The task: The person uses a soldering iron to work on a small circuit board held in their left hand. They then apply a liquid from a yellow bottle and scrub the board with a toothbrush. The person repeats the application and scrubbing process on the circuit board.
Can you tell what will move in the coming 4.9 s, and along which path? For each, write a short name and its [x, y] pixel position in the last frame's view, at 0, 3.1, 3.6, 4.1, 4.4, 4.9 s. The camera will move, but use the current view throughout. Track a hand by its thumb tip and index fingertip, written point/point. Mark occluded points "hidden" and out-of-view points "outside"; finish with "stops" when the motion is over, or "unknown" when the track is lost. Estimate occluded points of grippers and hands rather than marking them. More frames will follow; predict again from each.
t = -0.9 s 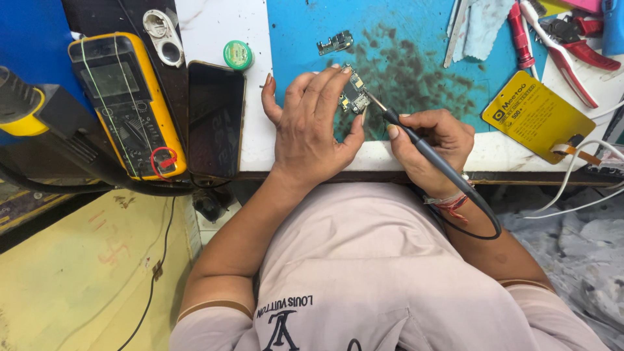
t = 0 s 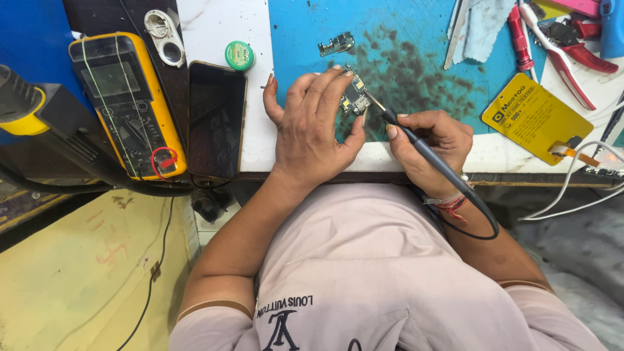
black soldering iron: [431, 157] [452, 155] stops
right hand: [394, 126]/[404, 122] [409, 111]/[414, 96] stops

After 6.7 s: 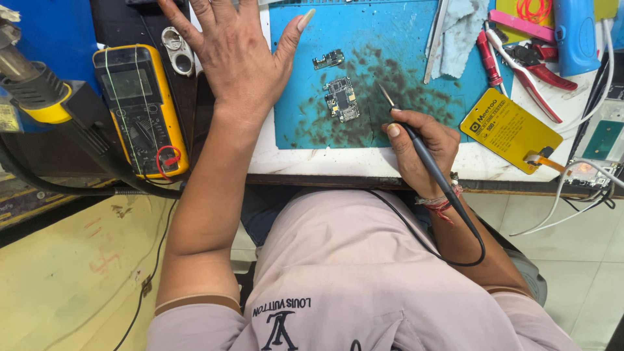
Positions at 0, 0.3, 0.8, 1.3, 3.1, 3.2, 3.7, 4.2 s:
black soldering iron: [428, 162] [427, 161] [428, 161] [432, 168] [427, 171] [427, 170] [425, 171] [421, 173]
left hand: [305, 17]/outside [305, 18]/outside [307, 25]/outside [301, 21]/outside [298, 35]/outside [311, 63]/[265, 22] [347, 136]/[335, 85] [344, 137]/[343, 88]
right hand: [391, 126]/[395, 112] [390, 126]/[395, 112] [390, 125]/[395, 112] [391, 135]/[390, 120] [384, 136]/[392, 128] [385, 137]/[392, 128] [385, 140]/[395, 136] [381, 148]/[388, 143]

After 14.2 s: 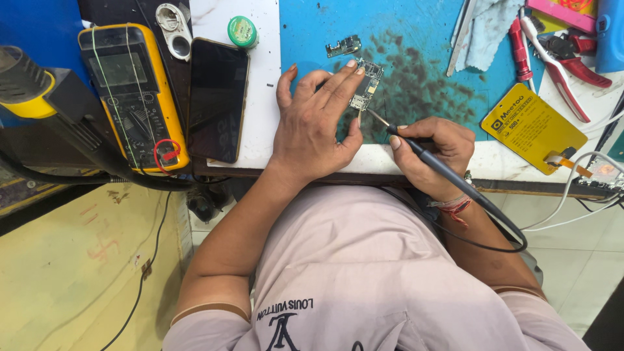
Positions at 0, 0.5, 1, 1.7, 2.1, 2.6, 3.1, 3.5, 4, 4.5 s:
black soldering iron: [442, 169] [440, 167] [440, 167] [440, 168] [441, 168] [445, 169] [456, 178] [449, 172] stops
left hand: [356, 124]/[360, 71] [356, 124]/[360, 72] [356, 125]/[360, 72] [356, 125]/[360, 72] [356, 125]/[360, 72] [356, 124]/[361, 71] [360, 127]/[360, 70] [361, 122]/[358, 107] stops
right hand: [397, 135]/[405, 130] [396, 135]/[404, 129] [396, 134]/[404, 129] [396, 135]/[404, 130] [397, 134]/[405, 130] [401, 135]/[407, 131] [414, 131]/[421, 131] [400, 133]/[410, 130] stops

